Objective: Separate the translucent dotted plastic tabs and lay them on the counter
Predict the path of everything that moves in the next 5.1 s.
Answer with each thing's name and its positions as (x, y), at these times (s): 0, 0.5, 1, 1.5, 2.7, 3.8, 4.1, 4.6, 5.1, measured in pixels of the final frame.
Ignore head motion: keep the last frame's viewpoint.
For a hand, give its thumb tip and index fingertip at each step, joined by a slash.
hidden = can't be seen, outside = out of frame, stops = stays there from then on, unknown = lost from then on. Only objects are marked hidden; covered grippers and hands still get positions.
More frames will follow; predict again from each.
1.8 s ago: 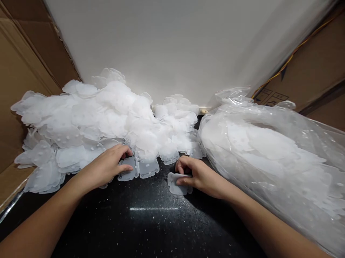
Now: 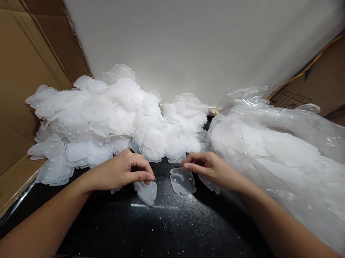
translucent dotted plastic tab: (115, 189) (114, 182) (120, 188) (125, 193) (134, 187) (125, 180) (123, 179) (121, 175) (121, 177)
translucent dotted plastic tab: (210, 184) (213, 179) hidden hidden (192, 210) (206, 180) (210, 188) (212, 190) (212, 190)
translucent dotted plastic tab: (146, 192) (141, 195) (141, 203) (142, 195) (151, 185) hidden hidden hidden hidden
translucent dotted plastic tab: hidden hidden hidden hidden hidden (153, 146) (153, 171) stops
translucent dotted plastic tab: hidden hidden hidden hidden hidden (180, 160) (177, 181) (178, 181) (180, 182)
left hand: (154, 177)/(154, 181) (147, 158)/(146, 166) (154, 205)/(151, 197) (154, 180)/(152, 185) (157, 167)/(152, 174) (147, 139)/(145, 141) (150, 165)/(146, 167) (149, 154)/(147, 164) (149, 158)/(148, 164)
right hand: (183, 165)/(185, 172) (187, 155)/(192, 164) (172, 182)/(178, 177) (171, 179)/(179, 172) (163, 186)/(161, 191) (180, 155)/(184, 159) (182, 162)/(178, 170) (184, 168)/(180, 171) (185, 171)/(183, 172)

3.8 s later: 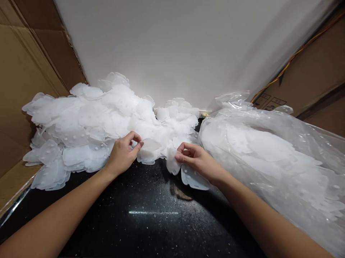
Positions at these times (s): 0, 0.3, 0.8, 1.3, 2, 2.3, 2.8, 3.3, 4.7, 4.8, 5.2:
translucent dotted plastic tab: (121, 182) (119, 181) (117, 177) (117, 179) (118, 177) (118, 178) hidden hidden (140, 193) (140, 193) (133, 187)
translucent dotted plastic tab: (195, 177) (200, 185) (201, 187) (202, 188) (201, 183) (201, 183) (203, 188) (195, 188) (187, 197) (187, 197) (193, 184)
translucent dotted plastic tab: (147, 148) (148, 173) (146, 172) (146, 174) (147, 173) (147, 174) (148, 174) hidden hidden hidden hidden
translucent dotted plastic tab: (173, 161) (171, 181) (172, 182) (174, 183) (172, 176) (173, 177) (172, 180) (163, 175) (160, 193) (160, 192) (167, 166)
left hand: (142, 142)/(140, 145) (145, 167)/(141, 169) (144, 156)/(143, 166) (143, 160)/(143, 166) (146, 161)/(144, 166) (146, 161)/(144, 166) (153, 168)/(151, 163) (173, 192)/(170, 174) (162, 171)/(158, 177) (161, 169)/(162, 170) (143, 166)/(143, 163)
right hand: (172, 156)/(177, 160) (175, 163)/(171, 170) (177, 169)/(174, 171) (179, 171)/(177, 172) (180, 164)/(180, 166) (180, 163)/(180, 166) (177, 176)/(176, 166) (171, 166)/(172, 165) (167, 173)/(172, 178) (168, 171)/(173, 176) (172, 168)/(175, 170)

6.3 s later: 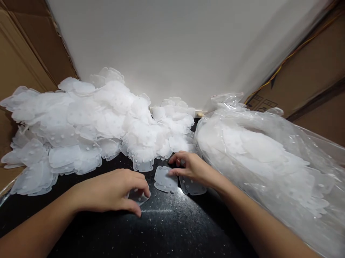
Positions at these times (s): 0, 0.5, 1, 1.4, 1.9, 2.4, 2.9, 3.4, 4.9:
translucent dotted plastic tab: hidden hidden hidden (119, 174) (111, 189) (132, 179) hidden hidden hidden
translucent dotted plastic tab: (192, 185) (196, 199) (188, 188) (184, 186) (178, 202) (158, 208) (143, 216) hidden hidden
translucent dotted plastic tab: (166, 179) (165, 176) (165, 178) (167, 170) (152, 186) (143, 192) hidden hidden hidden
left hand: (142, 207)/(148, 201) (138, 162)/(135, 155) (138, 163)/(137, 154) (139, 155)/(135, 158) (143, 168)/(140, 176) (131, 150)/(139, 152) (129, 150)/(131, 145) (138, 160)/(134, 147) (129, 140)/(142, 157)
right hand: (168, 173)/(171, 167) (171, 187)/(173, 186) (167, 176)/(171, 171) (172, 169)/(171, 169) (152, 173)/(163, 177) (134, 169)/(141, 166) (125, 194)/(124, 192) (242, 128)/(257, 125) (159, 149)/(150, 165)

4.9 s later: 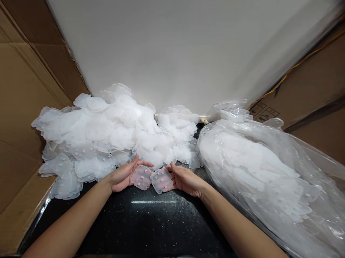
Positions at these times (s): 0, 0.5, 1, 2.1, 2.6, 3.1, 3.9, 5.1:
translucent dotted plastic tab: (142, 177) (143, 175) (143, 167) (147, 183) (148, 187) (148, 187) hidden (124, 186)
translucent dotted plastic tab: (162, 180) (169, 183) (167, 177) (168, 181) (168, 183) (168, 182) hidden (189, 181)
translucent dotted plastic tab: hidden hidden hidden hidden hidden hidden (137, 160) (148, 184)
translucent dotted plastic tab: hidden hidden hidden hidden hidden hidden (152, 161) (169, 183)
left hand: (141, 154)/(153, 167) (141, 154)/(151, 163) (145, 162)/(144, 156) (149, 160)/(152, 170) (147, 159)/(154, 173) (149, 162)/(154, 173) (136, 160)/(132, 159) (148, 164)/(151, 176)
right hand: (168, 162)/(160, 174) (172, 171)/(168, 173) (166, 177)/(172, 174) (174, 157)/(162, 171) (171, 161)/(161, 172) (170, 164)/(162, 172) (153, 163)/(155, 156) (172, 169)/(170, 178)

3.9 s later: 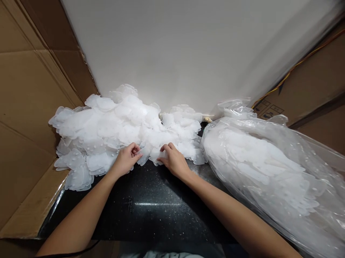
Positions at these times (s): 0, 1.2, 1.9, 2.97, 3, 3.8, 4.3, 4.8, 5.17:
translucent dotted plastic tab: (143, 155) (154, 176) (154, 178) (158, 186) (158, 186) (155, 184) hidden hidden hidden
translucent dotted plastic tab: (157, 156) (174, 177) (174, 179) (178, 177) (178, 177) (177, 178) hidden hidden hidden
left hand: (142, 155)/(139, 154) (154, 157)/(157, 170) (154, 155)/(158, 172) (154, 170)/(154, 175) (153, 168)/(154, 174) (157, 180)/(156, 179) (151, 155)/(151, 156) (151, 184)/(152, 191) (156, 168)/(154, 173)
right hand: (159, 159)/(160, 152) (177, 163)/(175, 172) (177, 164)/(174, 173) (186, 158)/(183, 160) (186, 158)/(184, 160) (175, 171)/(174, 171) (165, 160)/(167, 161) (187, 168)/(187, 168) (185, 165)/(185, 167)

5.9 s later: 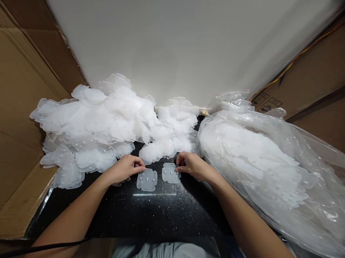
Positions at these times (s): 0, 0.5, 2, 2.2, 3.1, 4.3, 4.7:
translucent dotted plastic tab: (171, 173) (168, 179) hidden hidden hidden hidden hidden
left hand: (147, 167)/(143, 173) (147, 188)/(145, 188) (148, 158)/(148, 167) (148, 158)/(147, 167) (150, 164)/(147, 168) (149, 162)/(145, 170) (148, 162)/(148, 169)
right hand: (177, 170)/(178, 167) (181, 178)/(182, 175) (176, 158)/(175, 162) (176, 159)/(175, 163) (174, 162)/(176, 165) (168, 153)/(168, 151) (165, 155)/(163, 147)

